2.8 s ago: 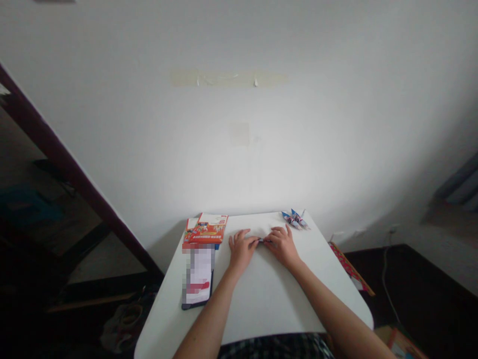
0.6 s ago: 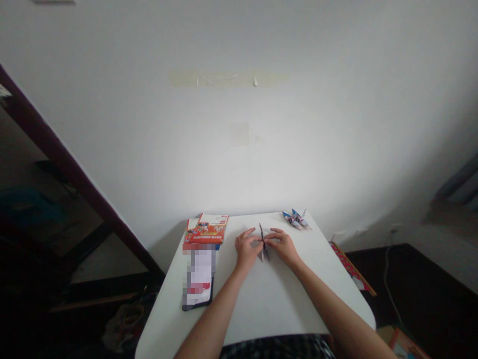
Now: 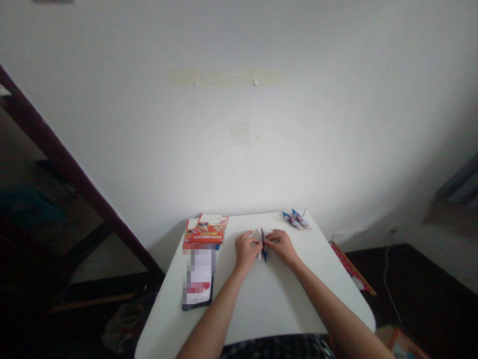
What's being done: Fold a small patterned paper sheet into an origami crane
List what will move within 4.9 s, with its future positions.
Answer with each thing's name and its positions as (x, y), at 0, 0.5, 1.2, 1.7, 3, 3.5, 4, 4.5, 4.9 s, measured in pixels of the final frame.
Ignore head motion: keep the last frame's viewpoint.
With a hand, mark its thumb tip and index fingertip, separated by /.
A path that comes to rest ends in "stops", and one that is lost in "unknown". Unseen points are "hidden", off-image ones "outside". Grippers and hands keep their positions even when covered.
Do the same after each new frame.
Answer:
left hand: (259, 243)/(260, 244) (260, 243)/(259, 242) (257, 238)/(259, 238) (260, 239)/(259, 240) (260, 242)/(258, 241) (260, 239)/(259, 239) (258, 237)/(257, 238) (258, 239)/(259, 239) (258, 237)/(257, 235)
right hand: (264, 240)/(264, 244) (266, 241)/(266, 243) (265, 238)/(265, 241) (265, 239)/(266, 240) (264, 241)/(264, 243) (266, 238)/(266, 239) (270, 234)/(269, 234) (265, 241)/(266, 241) (268, 236)/(272, 239)

